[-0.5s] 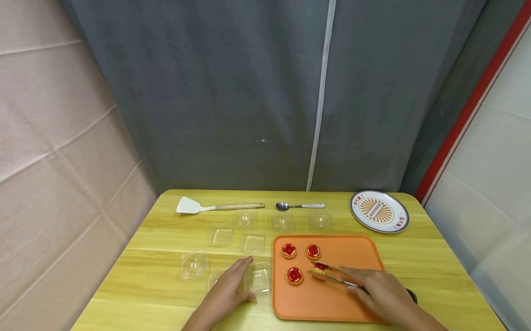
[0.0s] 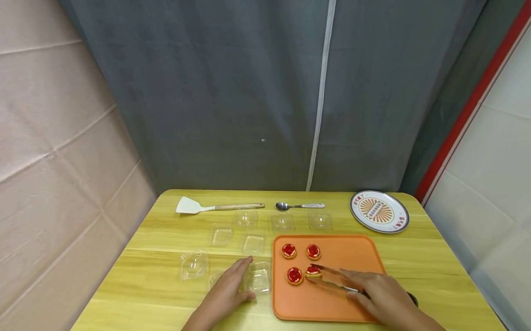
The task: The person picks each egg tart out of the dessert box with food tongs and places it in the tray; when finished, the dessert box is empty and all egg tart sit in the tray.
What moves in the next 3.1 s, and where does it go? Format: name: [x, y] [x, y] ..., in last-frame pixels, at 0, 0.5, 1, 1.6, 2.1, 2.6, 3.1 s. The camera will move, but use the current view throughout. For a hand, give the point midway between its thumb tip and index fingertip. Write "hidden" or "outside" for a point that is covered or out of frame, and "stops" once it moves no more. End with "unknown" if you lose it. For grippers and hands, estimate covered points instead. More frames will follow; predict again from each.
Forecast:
metal food tongs: [350, 284] [355, 289] [358, 288] [383, 272] [413, 271] [418, 275] [418, 276]
right hand: [342, 286] [344, 291] [349, 293] [382, 272] [416, 266] [421, 272] [420, 273]

